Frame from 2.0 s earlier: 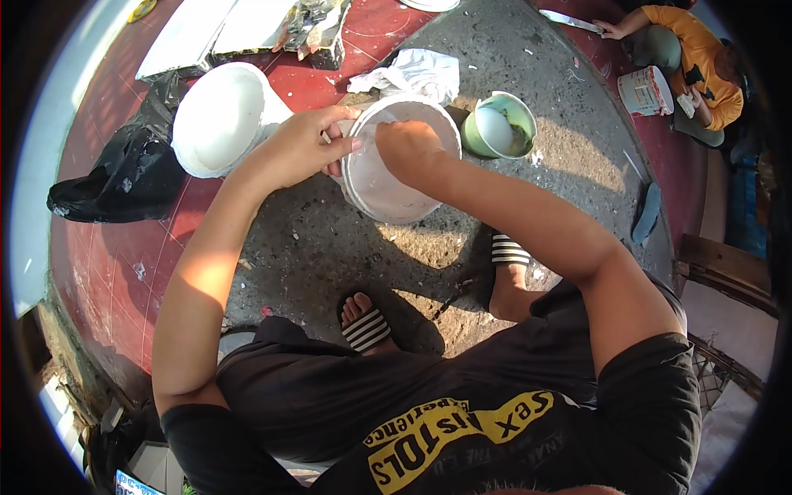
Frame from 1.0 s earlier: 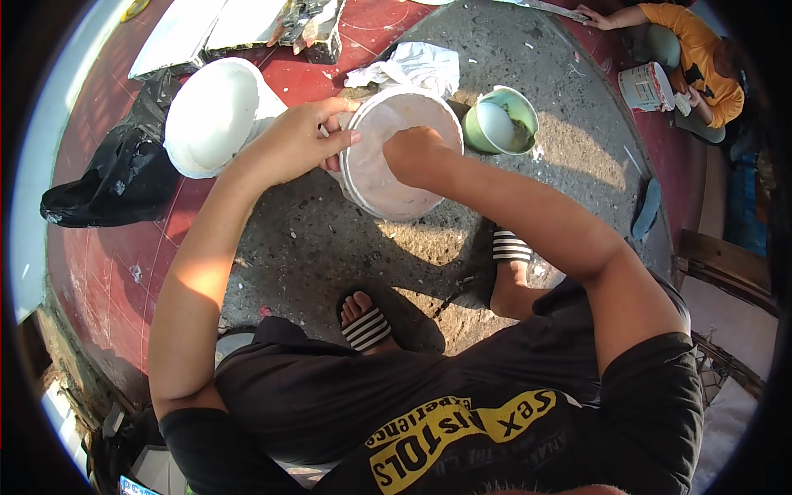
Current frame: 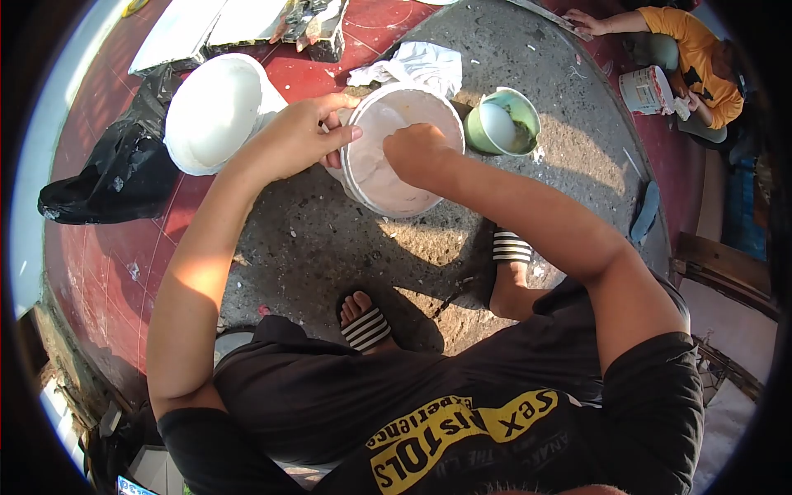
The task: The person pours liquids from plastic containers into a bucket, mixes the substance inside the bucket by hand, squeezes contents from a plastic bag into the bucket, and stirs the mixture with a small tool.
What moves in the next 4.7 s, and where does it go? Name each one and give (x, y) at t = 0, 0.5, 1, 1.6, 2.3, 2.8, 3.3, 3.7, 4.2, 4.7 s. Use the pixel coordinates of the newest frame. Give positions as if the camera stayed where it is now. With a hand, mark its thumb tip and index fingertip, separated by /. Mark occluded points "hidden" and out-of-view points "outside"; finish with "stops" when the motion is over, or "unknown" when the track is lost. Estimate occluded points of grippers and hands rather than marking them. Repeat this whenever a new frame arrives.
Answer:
small paint-coated stirring tool: (367, 157) (369, 149) (371, 141) (373, 122) hidden hidden (384, 137) hidden hidden hidden
right hand: (403, 164)/(402, 156) (401, 156)/(399, 149) (403, 154)/(396, 144) (396, 152)/(389, 140) (408, 167)/(400, 153) (397, 150)/(390, 138) (407, 162)/(401, 151) (402, 165)/(406, 159) (405, 162)/(410, 158) (414, 155)/(414, 151)

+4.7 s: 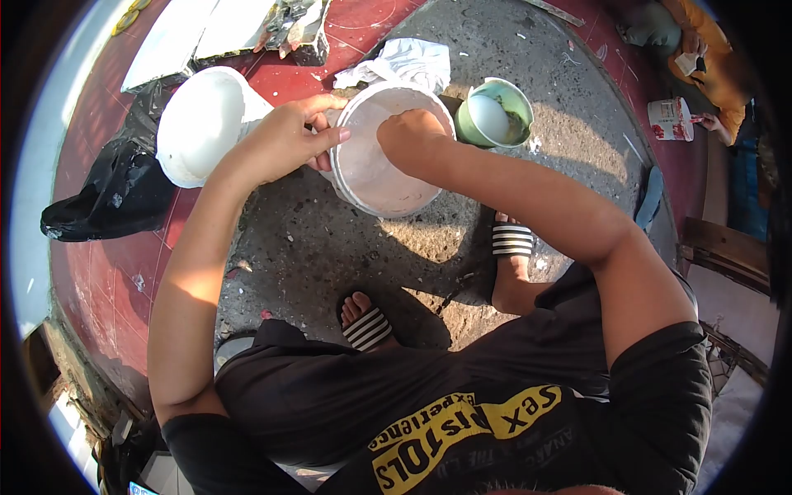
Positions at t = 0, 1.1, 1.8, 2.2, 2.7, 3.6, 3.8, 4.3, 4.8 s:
small paint-coated stirring tool: hidden hidden hidden hidden hidden (368, 111) (360, 122) (340, 130) (343, 123)
left hand: (349, 132)/(345, 111) (358, 136)/(356, 113) (357, 137)/(356, 113) (353, 134)/(353, 111) (353, 131)/(353, 106) (346, 124)/(348, 101) (338, 125)/(338, 102) stops
right hand: (402, 153)/(402, 149) (396, 150)/(396, 147) (389, 150)/(388, 147) (387, 149)/(386, 147) (376, 143)/(377, 138) (381, 144)/(380, 133) (372, 141)/(376, 133) (365, 143)/(366, 136) (360, 110)/(367, 115)

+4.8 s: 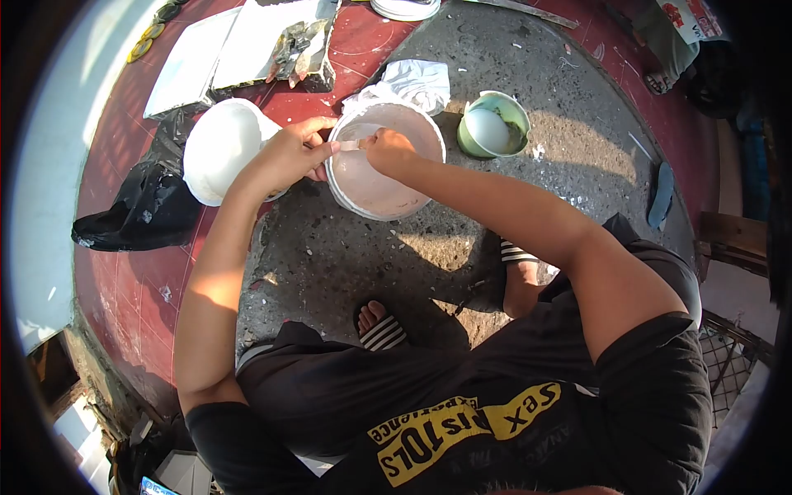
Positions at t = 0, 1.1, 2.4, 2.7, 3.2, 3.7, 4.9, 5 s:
small paint-coated stirring tool: (350, 145) hidden hidden (381, 179) hidden hidden (382, 183) (375, 180)
left hand: (340, 147)/(340, 128) (368, 151)/(367, 129) (364, 151)/(365, 125) (361, 153)/(359, 127) (357, 150)/(357, 126) stops
right hand: (365, 133)/(372, 136) (403, 153)/(398, 143) (408, 159)/(414, 153) (385, 179)/(394, 175) (413, 159)/(412, 154) (404, 150)/(402, 140) (396, 183)/(397, 178) (391, 179)/(393, 174)

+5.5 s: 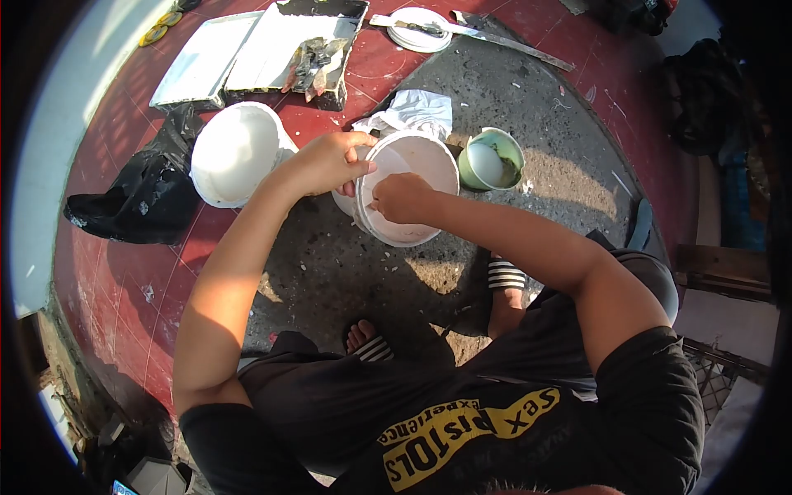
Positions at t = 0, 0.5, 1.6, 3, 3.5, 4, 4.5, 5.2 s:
small paint-coated stirring tool: (370, 207) hidden hidden hidden (366, 202) (373, 185) (380, 168) (365, 169)
left hand: (371, 167)/(374, 146) (369, 166)/(372, 145) (366, 164)/(370, 145) (365, 163)/(368, 142) (364, 161)/(366, 140) (366, 163)/(367, 143) (364, 161)/(366, 141) (356, 159)/(360, 141)
right hand: (380, 208)/(390, 206) (404, 191)/(403, 188) (390, 182)/(388, 171) (397, 194)/(403, 188) (376, 196)/(381, 193) (394, 171)/(389, 163) (399, 186)/(396, 182) (388, 185)/(384, 178)

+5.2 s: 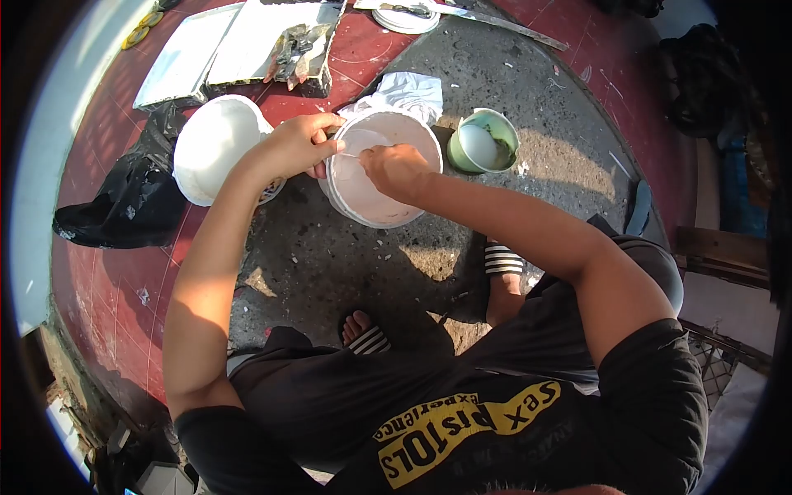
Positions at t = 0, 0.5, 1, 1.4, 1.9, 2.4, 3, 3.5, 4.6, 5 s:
small paint-coated stirring tool: (351, 156) (358, 146) (345, 177) (348, 195) (355, 193) (362, 192) (365, 193) (367, 193) (364, 167) (358, 164)
right hand: (376, 172)/(372, 165) (375, 162)/(373, 159) (359, 181)/(366, 179) (359, 193)/(365, 190) (394, 160)/(390, 153) (365, 187)/(374, 187) (399, 159)/(396, 155) (374, 189)/(382, 185) (376, 164)/(383, 160) (383, 171)/(388, 167)

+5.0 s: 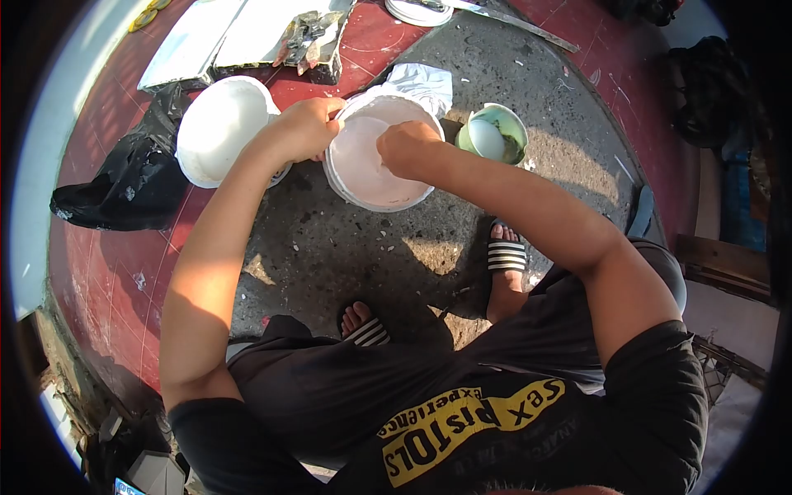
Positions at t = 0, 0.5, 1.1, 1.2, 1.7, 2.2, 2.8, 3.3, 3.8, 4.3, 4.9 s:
white bucket of pale pink paint: (384, 151) (375, 154) (368, 155) (368, 156) (366, 156) (368, 155) (394, 165) (398, 168) (396, 166) (394, 162) (393, 159)
small paint-coated stirring tool: (367, 152) (358, 149) (349, 162) (347, 164) (340, 175) (330, 159) (375, 189) (381, 190) (371, 187) (377, 172) (383, 154)
left hand: (339, 123)/(344, 109) (326, 144)/(326, 143) (317, 147)/(311, 152) (317, 147)/(307, 155) (316, 142)/(309, 151) (314, 143)/(311, 145) (350, 145)/(350, 136) (355, 141)/(358, 127) (353, 141)/(355, 126) (349, 140)/(348, 127) (354, 141)/(340, 133)
right hand: (391, 160)/(397, 156) (379, 150)/(377, 147) (380, 158)/(382, 155) (366, 158)/(368, 154) (361, 172)/(360, 165) (360, 158)/(356, 155) (379, 176)/(383, 173) (395, 185)/(400, 182) (388, 181)/(389, 180) (391, 166)/(397, 163) (400, 153)/(398, 148)

